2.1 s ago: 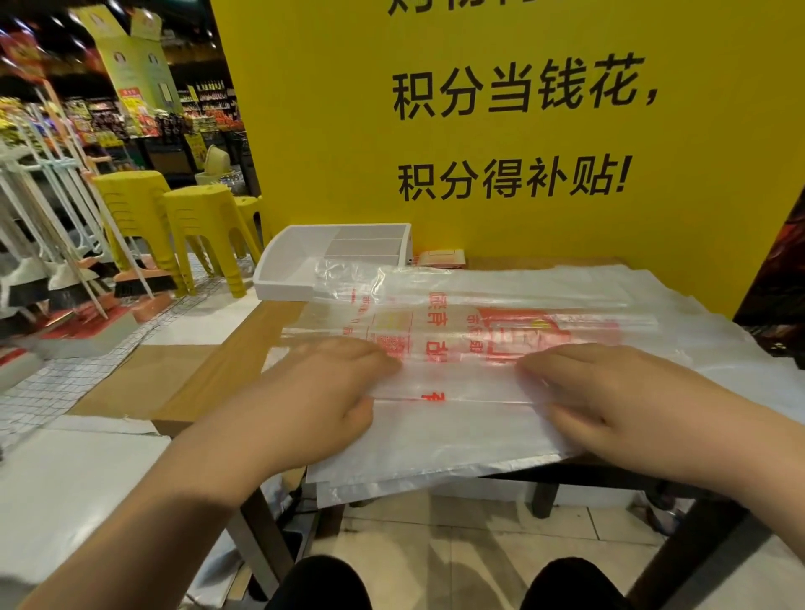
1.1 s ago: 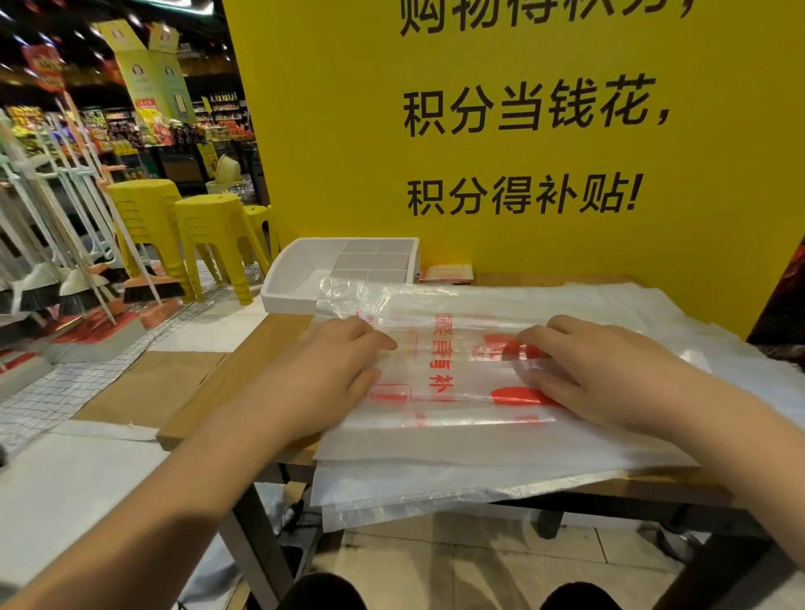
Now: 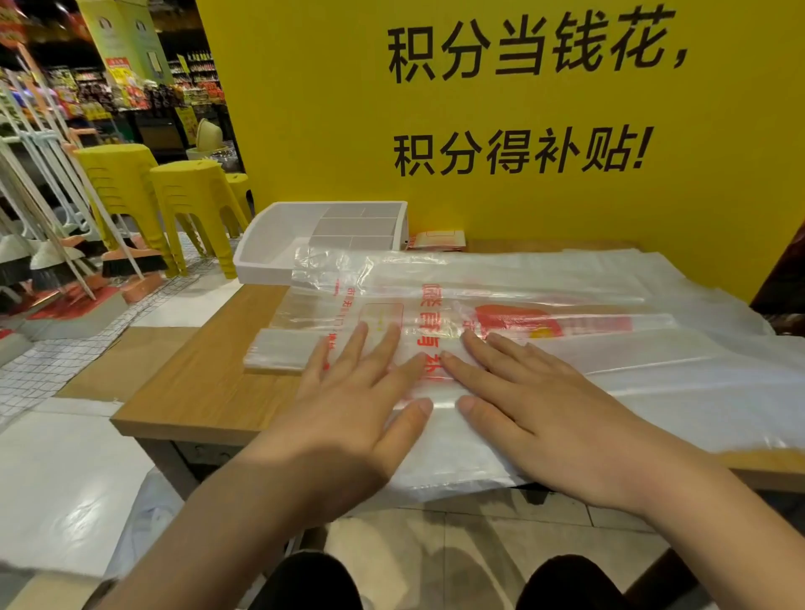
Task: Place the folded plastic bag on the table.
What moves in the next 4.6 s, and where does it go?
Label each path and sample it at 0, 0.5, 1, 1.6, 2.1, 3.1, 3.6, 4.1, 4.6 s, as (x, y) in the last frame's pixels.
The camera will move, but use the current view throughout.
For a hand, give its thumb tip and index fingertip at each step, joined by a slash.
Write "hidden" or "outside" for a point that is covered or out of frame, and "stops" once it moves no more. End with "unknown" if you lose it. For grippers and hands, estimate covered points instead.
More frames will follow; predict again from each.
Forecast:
translucent plastic bag with red print: (459, 333) (470, 340) (462, 341) (465, 337) (464, 336) (471, 356) (462, 338) (467, 340) (456, 347)
left hand: (430, 393)/(427, 334) (392, 402)/(403, 340) (353, 386)/(381, 365) (362, 337)/(382, 298) (422, 393)/(432, 337) (346, 381)/(381, 349) (379, 326)/(379, 315) (428, 377)/(434, 322) (423, 379)/(425, 337)
right hand: (461, 398)/(434, 347) (623, 376)/(585, 336) (536, 401)/(518, 378) (524, 336)/(508, 298) (461, 391)/(436, 347) (543, 393)/(523, 362) (534, 335)/(509, 312) (500, 358)/(476, 314) (452, 368)/(432, 335)

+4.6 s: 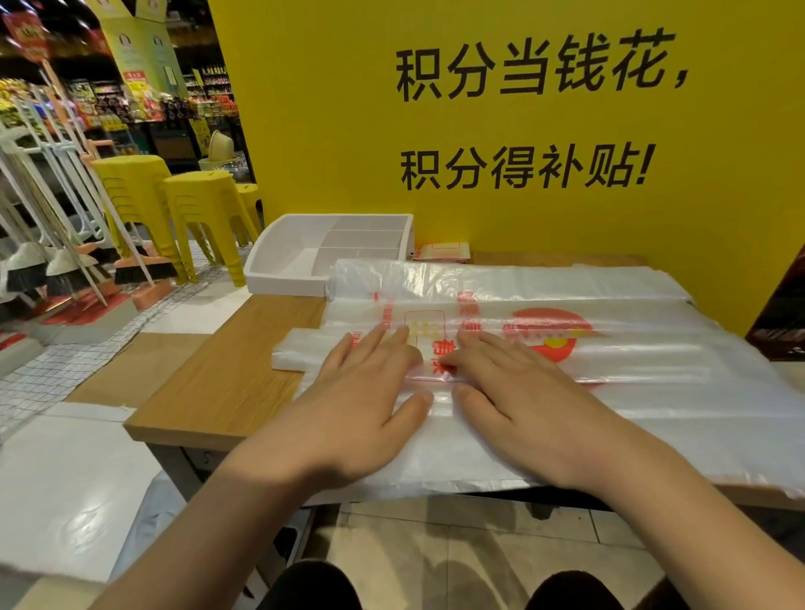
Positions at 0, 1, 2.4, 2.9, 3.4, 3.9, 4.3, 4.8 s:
translucent plastic bag with red print: (459, 358) (479, 355) (557, 328) (521, 462) (539, 458) (533, 423) (534, 403) (535, 399)
left hand: (427, 389)/(429, 348) (381, 375)/(381, 342) (565, 411)/(553, 304) (535, 510)/(535, 475) (478, 517)/(544, 509) (517, 508)/(519, 506) (513, 484)/(513, 501) (526, 512)/(502, 460)
right hand: (454, 379)/(435, 346) (566, 374)/(587, 309) (528, 280)/(510, 283) (599, 380)/(566, 344) (570, 534)/(562, 535) (543, 523)/(567, 498) (554, 484)/(573, 526) (552, 493)/(591, 490)

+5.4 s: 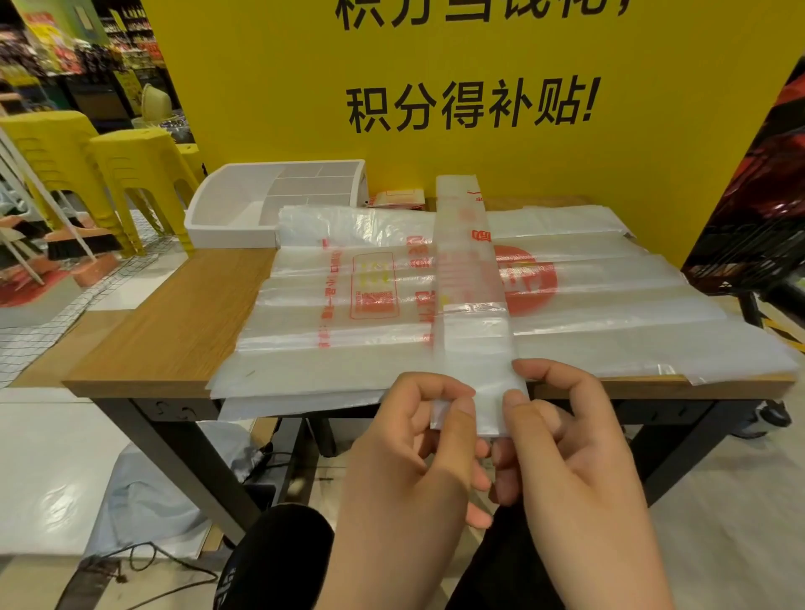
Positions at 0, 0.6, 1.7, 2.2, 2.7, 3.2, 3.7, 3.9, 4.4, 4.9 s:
translucent plastic bag with red print: (473, 312) (471, 318) (466, 322) (467, 297) (465, 295) (467, 293) (466, 286) (467, 286) (465, 285) (473, 298)
left hand: (471, 397)/(485, 399) (459, 392)/(486, 379) (439, 406)/(460, 384) (445, 375)/(439, 378) (444, 352)/(441, 326) (445, 343)/(464, 303) (454, 383)/(459, 307) (455, 391)/(460, 308) (459, 389)/(460, 310) (455, 360)/(469, 308)
right hand: (506, 395)/(510, 367) (508, 404)/(483, 381) (502, 415)/(482, 385) (499, 381)/(478, 375) (489, 341)/(492, 294) (482, 341)/(487, 332) (480, 396)/(464, 295) (487, 394)/(468, 299) (483, 390)/(475, 304) (503, 353)/(470, 311)

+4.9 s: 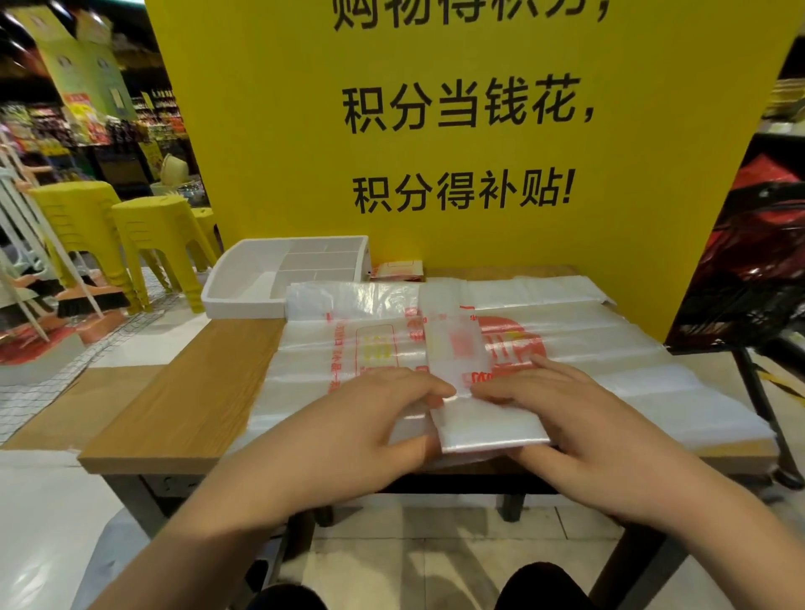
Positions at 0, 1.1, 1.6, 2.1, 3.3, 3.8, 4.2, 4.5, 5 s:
translucent plastic bag with red print: (468, 377) (429, 375) (426, 370) (431, 376) (425, 373) (416, 384) (422, 388) (408, 373) (405, 381)
left hand: (452, 438)/(464, 385) (425, 405)/(427, 395) (451, 420)/(431, 385) (445, 435)/(439, 356) (415, 378)/(405, 334) (421, 389)/(415, 368) (419, 410)/(419, 352) (376, 372)/(409, 353) (387, 402)/(401, 369)
right hand: (497, 433)/(466, 389) (459, 386)/(471, 400) (449, 410)/(435, 354) (471, 437)/(441, 357) (441, 376)/(451, 303) (427, 387)/(418, 348) (446, 420)/(430, 346) (444, 383)/(448, 380) (441, 389)/(411, 359)

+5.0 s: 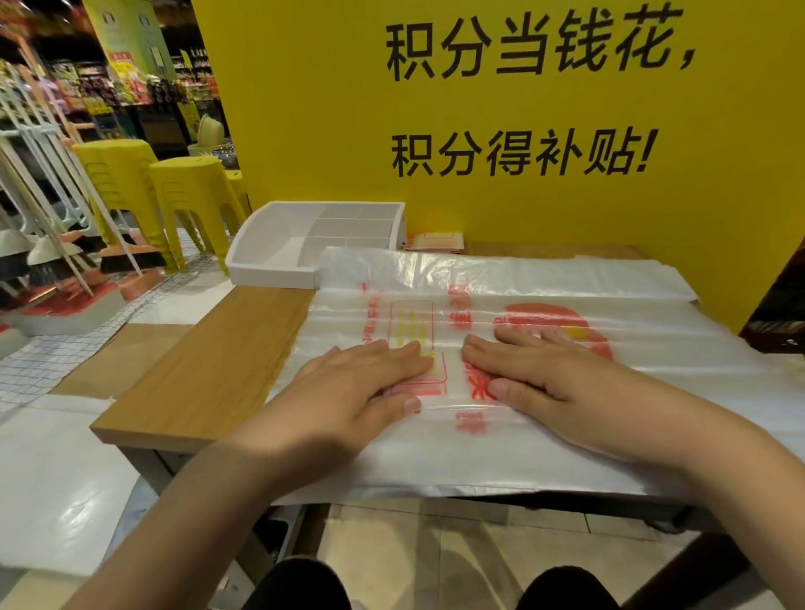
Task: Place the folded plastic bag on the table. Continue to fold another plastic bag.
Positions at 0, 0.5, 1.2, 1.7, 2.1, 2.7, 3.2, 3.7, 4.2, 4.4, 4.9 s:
translucent plastic bag with red print: (447, 375) (447, 349) (450, 232) (446, 236) (440, 236) stops
translucent plastic bag with red print: (475, 327) (475, 327) (475, 327) (475, 327) (475, 327) (495, 388) (461, 373) (456, 356) (448, 349) (449, 348) (456, 348)
left hand: (424, 396)/(439, 356) (410, 338)/(427, 286) (421, 227)/(433, 234) (427, 229)/(424, 240) (441, 286)/(440, 270) (373, 461)/(404, 423) (334, 420)/(351, 429) (325, 349)/(329, 367) (321, 333)/(330, 343) (332, 320)/(338, 326) (339, 414)/(386, 384)
right hand: (487, 385)/(451, 346) (478, 365)/(467, 280) (455, 229)/(475, 229) (462, 228)/(459, 237) (484, 267)/(478, 267) (612, 478)/(559, 428) (576, 445)/(547, 427) (581, 415)/(561, 397) (580, 431)/(562, 374) (556, 384)/(559, 381) (571, 384)/(565, 360)

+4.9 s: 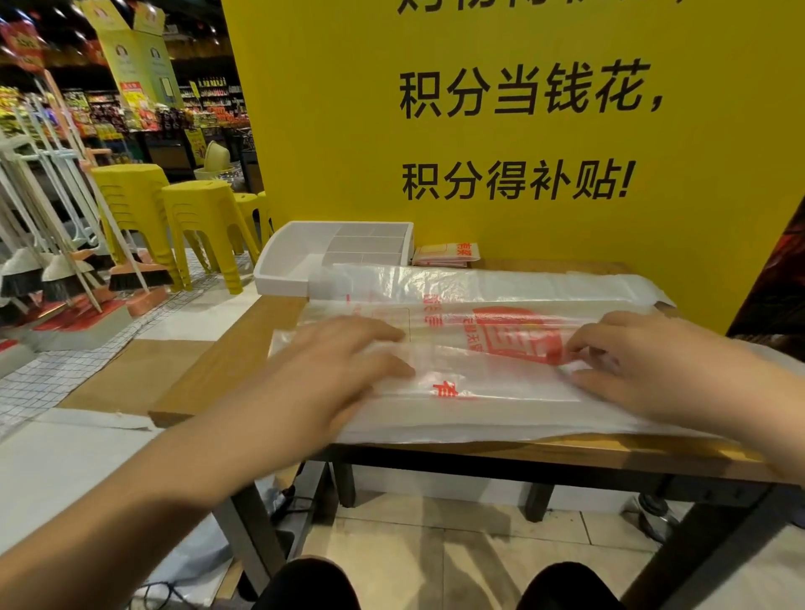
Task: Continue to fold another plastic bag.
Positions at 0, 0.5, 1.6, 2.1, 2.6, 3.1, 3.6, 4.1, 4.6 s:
left hand: (368, 397)/(409, 371) (410, 428)/(431, 368) (398, 402)/(411, 354) (377, 368)/(399, 364) (379, 342)/(392, 318) (432, 406)/(431, 346) (387, 387)/(402, 345) (378, 384)/(385, 346) (376, 350)/(383, 359)
right hand: (564, 373)/(559, 355) (562, 410)/(530, 362) (588, 409)/(552, 360) (578, 380)/(563, 387) (540, 338)/(525, 322) (490, 389)/(465, 347) (542, 368)/(515, 343) (565, 389)/(543, 325) (546, 356)/(536, 354)

